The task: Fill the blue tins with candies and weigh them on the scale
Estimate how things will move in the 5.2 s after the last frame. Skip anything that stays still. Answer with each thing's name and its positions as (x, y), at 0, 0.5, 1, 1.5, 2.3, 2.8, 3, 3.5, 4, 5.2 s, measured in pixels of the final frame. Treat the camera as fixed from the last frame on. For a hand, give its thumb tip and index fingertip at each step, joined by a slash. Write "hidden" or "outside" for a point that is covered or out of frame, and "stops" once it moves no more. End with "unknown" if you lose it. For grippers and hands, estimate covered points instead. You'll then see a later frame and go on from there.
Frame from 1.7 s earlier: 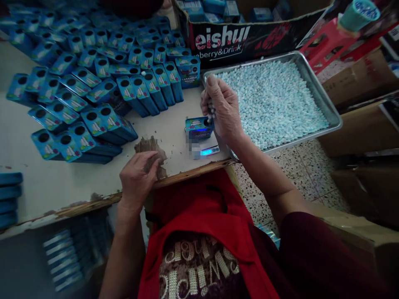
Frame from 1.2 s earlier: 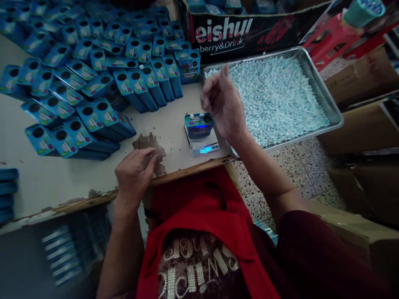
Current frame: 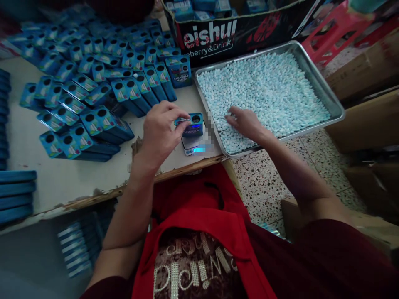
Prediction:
left hand: (188, 121)/(189, 119) (165, 137)/(164, 136) (150, 146)/(150, 144) (157, 143)/(156, 140) (171, 127)/(167, 119) (178, 123)/(173, 114) (178, 120)/(175, 113) (174, 121)/(176, 118) (162, 145)/(160, 141) (181, 164)/(183, 164)
right hand: (226, 116)/(227, 119) (240, 62)/(245, 90) (175, 69)/(198, 95) (232, 39)/(229, 78) (226, 91)/(233, 93) (222, 96)/(227, 98) (220, 96)/(227, 98) (218, 95)/(227, 98) (219, 95)/(228, 99) (176, 116)/(178, 113)

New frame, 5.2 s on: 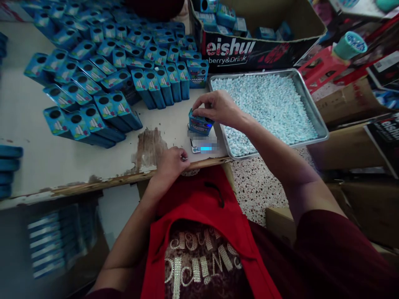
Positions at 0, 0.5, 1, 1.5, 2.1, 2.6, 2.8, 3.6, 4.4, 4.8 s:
blue candy tin: (200, 122) (201, 121) (201, 122) (200, 120) (200, 120) (200, 120) (200, 121) (199, 122) outside outside
left hand: (185, 161)/(187, 161) (181, 115)/(177, 124) (199, 107)/(192, 106) (141, 124)/(148, 130) (162, 126)/(154, 131) (170, 124)/(163, 130) (175, 124)/(168, 129) (180, 124)/(171, 130) (102, 154)/(105, 158) (92, 159)/(96, 160)
right hand: (191, 113)/(194, 112) (206, 110)/(205, 108) (202, 110)/(202, 111) (202, 113)/(200, 111) (199, 115)/(200, 111) (202, 121)/(205, 117) (201, 121)/(207, 115) (204, 116)/(206, 108) outside outside

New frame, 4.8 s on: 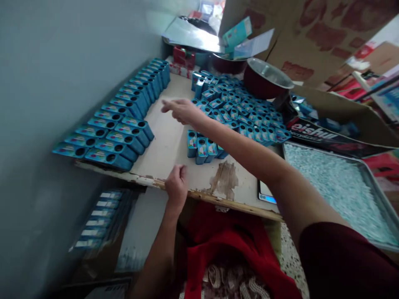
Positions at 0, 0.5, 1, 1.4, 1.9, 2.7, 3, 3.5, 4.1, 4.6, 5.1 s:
blue candy tin: (228, 147) (228, 147) (228, 147) (228, 147) (277, 168) (285, 185) (285, 185) (285, 185) (315, 176) (322, 184) (321, 181)
blue candy tin: (221, 147) (221, 147) (221, 147) (221, 147) (226, 147) (235, 147) stops
blue candy tin: (213, 151) (213, 151) (213, 151) (213, 151) (219, 151) (231, 154) stops
blue candy tin: (206, 152) (206, 152) (201, 151) (197, 151) (206, 156) (222, 162) stops
blue candy tin: (195, 143) (195, 143) (195, 143) (190, 142) (200, 146) (214, 154) stops
handful of pale candies: hidden hidden hidden hidden hidden hidden hidden hidden (326, 182) (358, 185) (342, 184)
left hand: (181, 167)/(183, 169) (261, 188)/(264, 194) (238, 158)/(238, 151) (199, 142)/(186, 133) (206, 145)/(198, 140) (237, 164)/(242, 167) (310, 163)/(303, 161) (271, 170)/(268, 157) (302, 180)/(303, 167) (309, 185)/(315, 177) (309, 184)/(317, 177)

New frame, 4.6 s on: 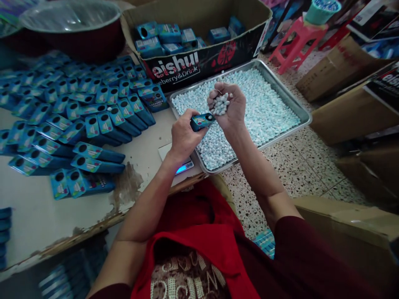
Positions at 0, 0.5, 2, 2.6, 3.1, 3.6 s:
blue candy tin: (202, 122) (203, 119) (166, 151) (174, 151) (170, 144) outside
handful of pale candies: (220, 103) (216, 109) (228, 104) (212, 110) hidden hidden
left hand: (203, 129)/(200, 117) (205, 126)/(202, 116) (144, 167)/(134, 159) (179, 145)/(177, 138) (162, 152)/(162, 137) outside
right hand: (228, 61)/(218, 86) (244, 54)/(227, 87) (222, 96)/(220, 101) (199, 99)/(208, 102) (197, 113)/(201, 114) (139, 139)/(131, 135)

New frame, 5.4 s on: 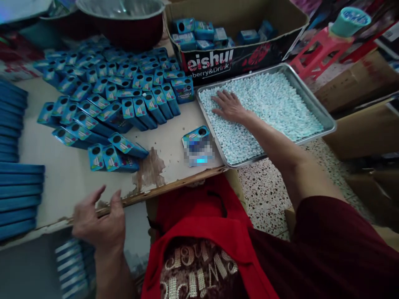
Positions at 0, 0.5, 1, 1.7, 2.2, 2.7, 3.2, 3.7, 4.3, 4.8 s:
blue candy tin: (197, 140) (197, 140) (215, 113) (217, 116) (194, 139) (194, 141) (195, 140) (194, 139) stops
handful of pale candies: hidden hidden (255, 95) (260, 103) (248, 114) (245, 118) (233, 121) (229, 124) (203, 130) hidden
right hand: (213, 110)/(212, 98) (228, 109)/(229, 117) (256, 66)/(236, 87) (268, 85)/(263, 91) (236, 104)/(241, 106) (238, 113)/(242, 110) (224, 116)/(228, 115) (213, 116)/(221, 119) (199, 136)/(198, 135) (213, 126)/(217, 120)

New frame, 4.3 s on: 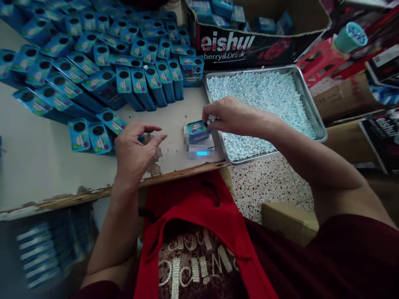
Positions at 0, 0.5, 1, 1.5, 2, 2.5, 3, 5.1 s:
blue candy tin: (199, 132) (199, 132) (203, 130) (203, 131) (209, 133) (209, 133) (201, 130) hidden
blue candy tin: (113, 122) (113, 122) (113, 122) (113, 122) (113, 122) (113, 122) (113, 122) (210, 128)
left hand: (165, 132)/(160, 129) (162, 142)/(158, 139) (201, 126)/(192, 125) (192, 125)/(191, 124) (221, 113)/(217, 96) (181, 135)/(170, 114) (201, 136)/(197, 120) unknown
right hand: (205, 127)/(205, 126) (222, 119)/(228, 113) (234, 129)/(234, 126) (209, 126)/(207, 127) (244, 135)/(242, 126) (239, 130)/(235, 130) (240, 128)/(241, 124) (209, 131)/(210, 131)

